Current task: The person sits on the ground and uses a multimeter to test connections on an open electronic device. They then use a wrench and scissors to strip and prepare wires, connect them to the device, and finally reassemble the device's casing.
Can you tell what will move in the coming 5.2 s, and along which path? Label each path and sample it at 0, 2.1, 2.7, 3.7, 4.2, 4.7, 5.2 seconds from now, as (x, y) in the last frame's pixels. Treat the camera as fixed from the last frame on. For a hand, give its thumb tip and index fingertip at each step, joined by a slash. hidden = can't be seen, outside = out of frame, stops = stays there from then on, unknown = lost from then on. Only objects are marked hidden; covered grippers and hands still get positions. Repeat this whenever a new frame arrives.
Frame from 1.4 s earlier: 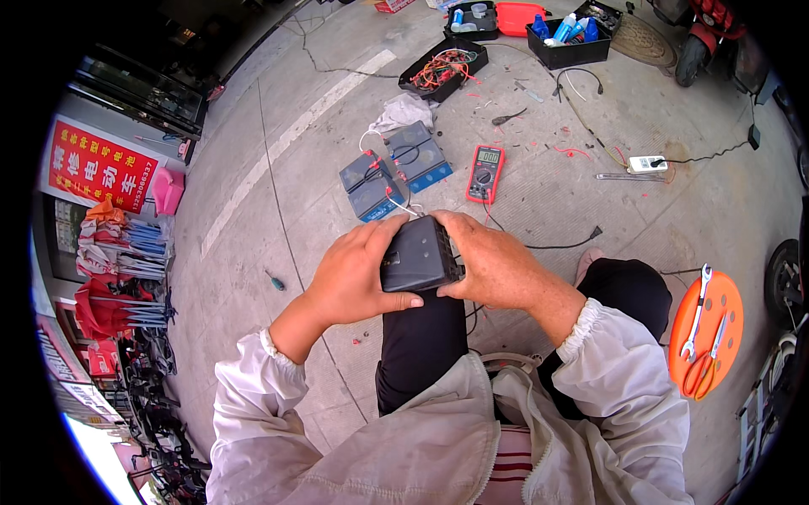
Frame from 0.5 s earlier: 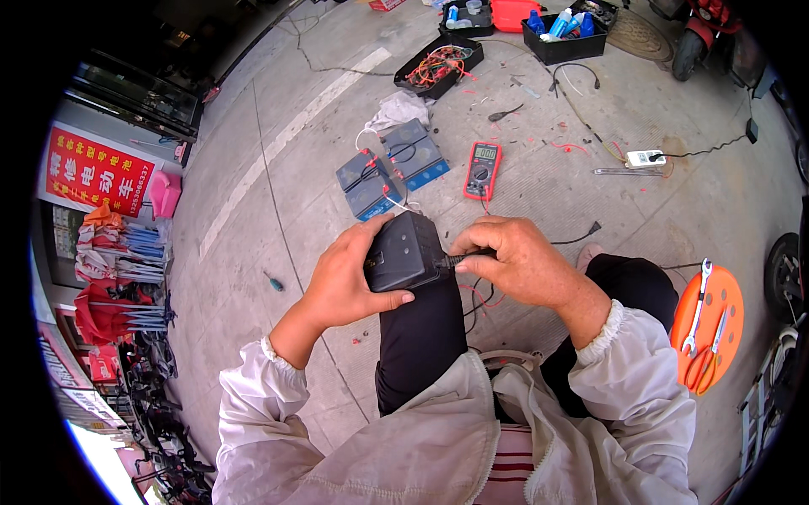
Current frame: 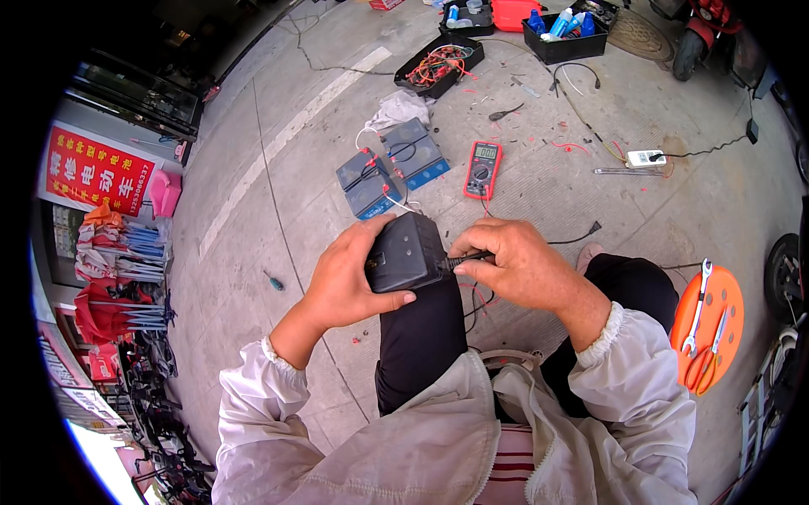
black battery charger with cord: (406, 254) (409, 259) (406, 262) (405, 262) (408, 263) (417, 269) (421, 271)
left hand: (408, 296)/(391, 217) (407, 302)/(390, 226) (403, 307)/(388, 231) (406, 305)/(383, 230) (408, 306)/(388, 232) (412, 311)/(409, 224) (407, 303)/(418, 217)
right hand: (463, 270)/(462, 256) (445, 291)/(435, 222) (443, 301)/(427, 224) (465, 273)/(460, 267) (461, 272)/(461, 267) (468, 279)/(474, 278) (467, 279)/(472, 276)

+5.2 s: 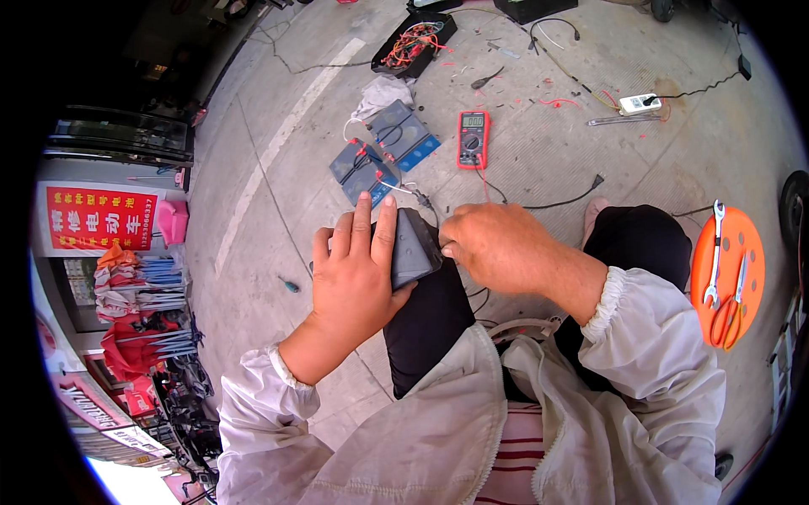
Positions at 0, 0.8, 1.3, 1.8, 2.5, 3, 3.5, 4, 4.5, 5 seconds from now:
black battery charger with cord: (404, 249) (379, 237) (375, 247) (342, 219) (389, 211) (352, 215) (383, 206) (379, 199) (384, 215) (376, 222)
left hand: (400, 284)/(389, 194) (379, 273)/(372, 176) (382, 284)/(371, 191) (362, 247)/(340, 153) (390, 217)/(413, 156) (373, 240)/(392, 142) (390, 253)/(397, 161) (399, 228)/(371, 171) (406, 233)/(382, 181) (411, 228)/(385, 184)
right hand: (454, 251)/(459, 247) (421, 236)/(422, 228) (416, 255)/(429, 252) (427, 209)/(437, 155) (448, 200)/(469, 134) (429, 203)/(389, 141) (435, 226)/(397, 155) (434, 218)/(409, 161) (430, 215)/(416, 191) (423, 210)/(422, 193)

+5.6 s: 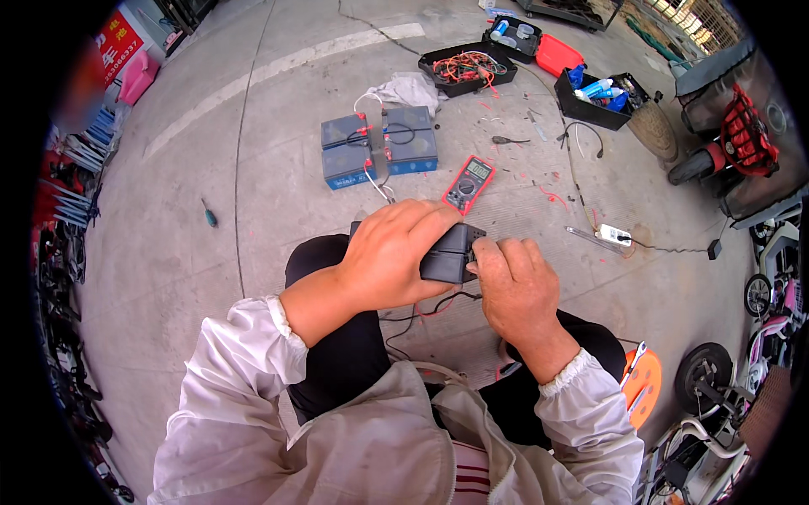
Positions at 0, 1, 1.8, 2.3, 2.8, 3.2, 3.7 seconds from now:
black battery charger with cord: (423, 251) (415, 251) (432, 252) (429, 256) (429, 226) (449, 224) (460, 204)
left hand: (449, 277)/(461, 215) (446, 273)/(451, 218) (446, 290)/(450, 219) (454, 303)/(452, 223) (430, 271)/(453, 206) (367, 131)/(451, 182) (468, 165)/(472, 181)
right hand: (473, 265)/(479, 245) (471, 265)/(475, 246) (456, 293)/(470, 209) (448, 295)/(463, 227) (444, 277)/(472, 206) (476, 302)/(499, 192) (467, 257)/(499, 223)

